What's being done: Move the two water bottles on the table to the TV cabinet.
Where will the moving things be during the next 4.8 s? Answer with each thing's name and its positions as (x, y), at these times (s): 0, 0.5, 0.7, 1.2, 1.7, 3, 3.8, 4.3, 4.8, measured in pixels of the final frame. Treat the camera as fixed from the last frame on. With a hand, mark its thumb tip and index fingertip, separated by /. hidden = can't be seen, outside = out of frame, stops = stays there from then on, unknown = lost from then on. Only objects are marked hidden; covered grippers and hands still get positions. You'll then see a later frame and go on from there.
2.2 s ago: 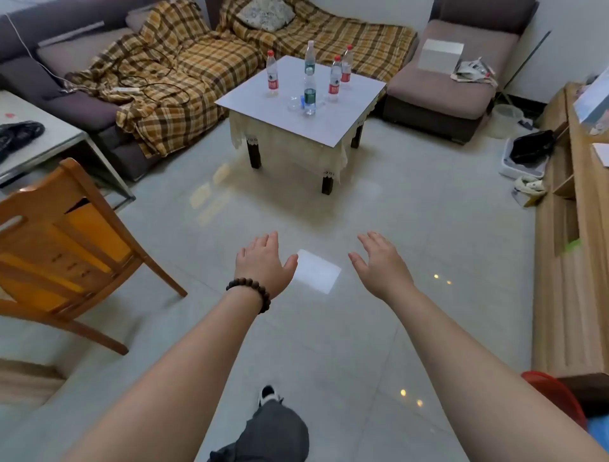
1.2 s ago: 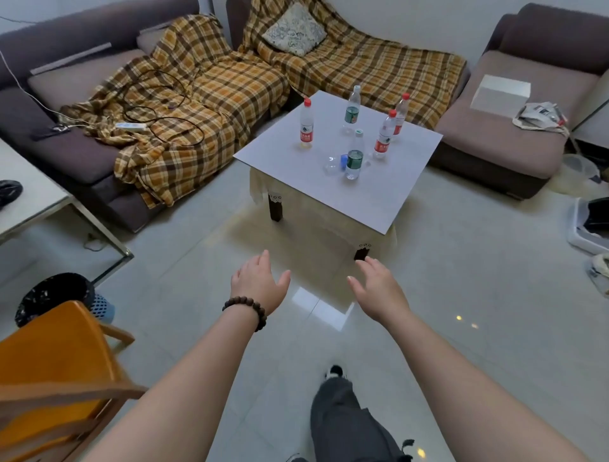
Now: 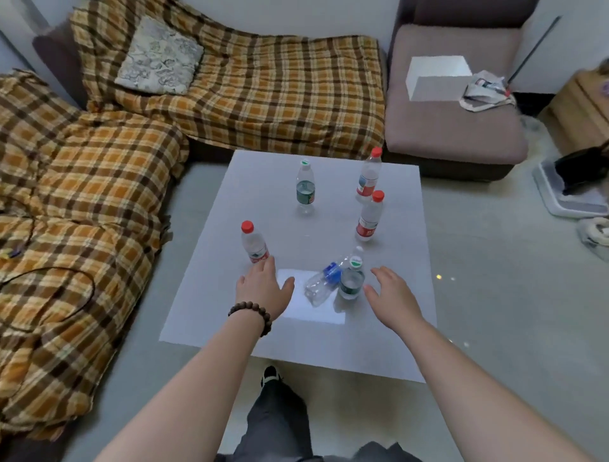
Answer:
red-capped water bottle: (255, 246) (255, 246) (255, 246) (257, 242) (313, 228) outside outside outside outside
green-label water bottle: (352, 278) (352, 278) (352, 278) (354, 278) (389, 274) outside outside outside outside
left hand: (290, 274)/(272, 256) (249, 236)/(233, 220) (257, 243)/(234, 229) (265, 243)/(253, 231) (318, 234)/(311, 219) outside outside outside outside
right hand: (366, 282)/(372, 265) (344, 273)/(370, 264) (337, 277)/(370, 266) (339, 274)/(361, 267) (375, 263)/(399, 265) outside outside outside outside

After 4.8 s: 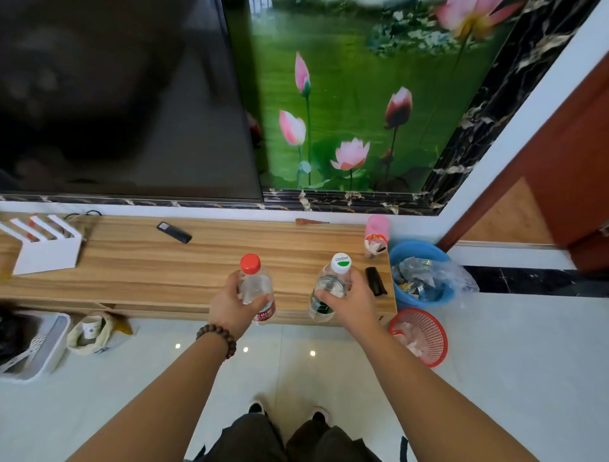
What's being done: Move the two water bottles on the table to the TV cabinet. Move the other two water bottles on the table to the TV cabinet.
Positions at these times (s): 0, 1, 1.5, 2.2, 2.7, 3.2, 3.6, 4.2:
red-capped water bottle: (256, 289) (269, 229) (272, 228) (270, 224) (269, 218) (268, 217) stops
green-label water bottle: (330, 289) (296, 234) (293, 231) (293, 228) (286, 220) stops
left hand: (271, 293)/(248, 276) (277, 235)/(265, 221) (279, 231)/(266, 218) (278, 240)/(266, 230) (271, 239)/(265, 233) (276, 233)/(265, 226) (275, 234)/(257, 223) (255, 229)/(243, 218)
right hand: (316, 292)/(335, 268) (288, 235)/(300, 225) (283, 233)/(295, 219) (288, 244)/(297, 234) (281, 236)/(290, 228) (281, 235)/(290, 228) (278, 237)/(294, 223) (279, 227)/(286, 213)

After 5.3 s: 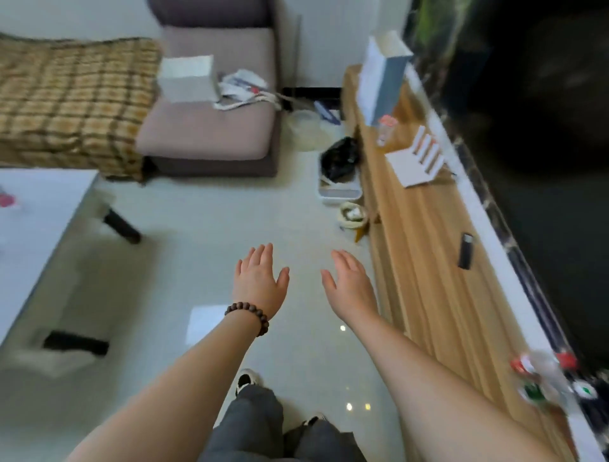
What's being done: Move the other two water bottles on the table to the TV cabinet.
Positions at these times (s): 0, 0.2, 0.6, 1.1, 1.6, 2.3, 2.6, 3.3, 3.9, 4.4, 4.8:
blue-label clear water bottle: hidden outside outside outside outside outside outside outside outside (73, 224) (197, 331)
red-capped water bottle: hidden outside outside outside outside outside outside outside outside (110, 242) (210, 407)
left hand: (285, 264)/(267, 242) (189, 282)/(163, 266) outside outside outside outside outside outside outside (57, 225)/(60, 206) (173, 363)/(195, 311)
right hand: (324, 270)/(333, 252) (238, 270)/(244, 248) (69, 335)/(76, 308) outside outside outside outside outside outside (67, 233)/(93, 226) (168, 397)/(204, 404)

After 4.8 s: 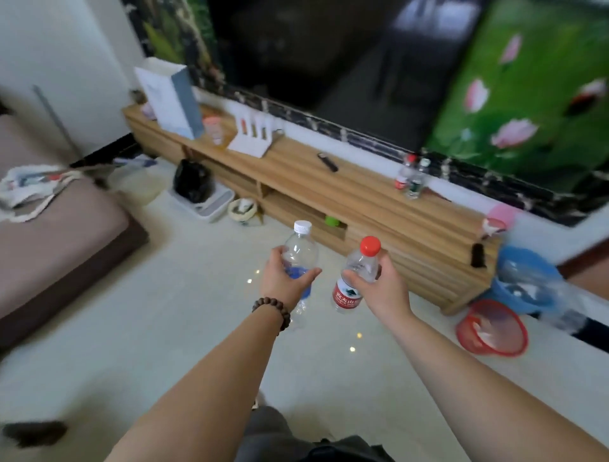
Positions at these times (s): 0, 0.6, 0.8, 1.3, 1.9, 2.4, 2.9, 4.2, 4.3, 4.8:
blue-label clear water bottle: (299, 267) (413, 210) (423, 182) (438, 162) (435, 186) (432, 190) (433, 186) (438, 181) stops
red-capped water bottle: (355, 275) (471, 227) (472, 196) (479, 176) (455, 191) (451, 194) stops
left hand: (321, 268)/(291, 249) (433, 213)/(413, 196) (441, 183)/(423, 170) (452, 165)/(438, 153) (444, 192)/(434, 178) (432, 202)/(422, 194) (433, 197)/(423, 195) (442, 182)/(431, 172) (443, 176)/(432, 165) (432, 153)/(416, 143)
right hand: (343, 272)/(359, 255) (466, 218)/(480, 217) (465, 188)/(480, 189) (475, 171)/(487, 171) (448, 189)/(458, 185) (437, 205)/(453, 196) (438, 200)/(452, 195) (462, 190)/(467, 188) (468, 182)/(472, 181) (469, 155)/(471, 152)

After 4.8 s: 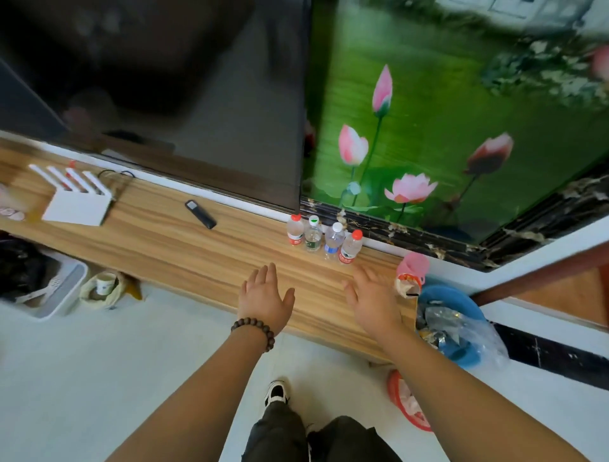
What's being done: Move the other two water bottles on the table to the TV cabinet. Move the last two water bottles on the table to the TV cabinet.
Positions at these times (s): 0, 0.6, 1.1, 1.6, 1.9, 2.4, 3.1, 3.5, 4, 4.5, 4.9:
left hand: (291, 285)/(269, 260) (156, 452)/(111, 447) outside unknown
right hand: (346, 281)/(351, 262) (201, 400)/(198, 369) outside outside unknown

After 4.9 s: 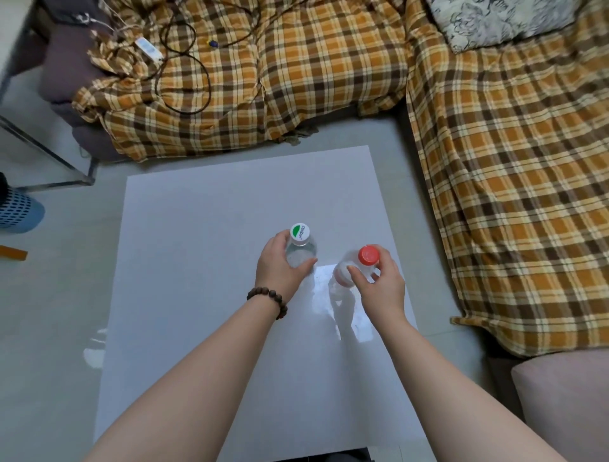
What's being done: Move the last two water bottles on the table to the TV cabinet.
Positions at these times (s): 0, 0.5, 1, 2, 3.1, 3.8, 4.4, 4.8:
green-label water bottle: (301, 249) (348, 339) outside hidden hidden hidden hidden outside
red-capped water bottle: (355, 267) (415, 380) outside hidden hidden hidden hidden outside
left hand: (313, 257)/(297, 236) (364, 367)/(352, 329) outside unknown
right hand: (350, 269)/(362, 248) (417, 389)/(445, 377) outside unknown

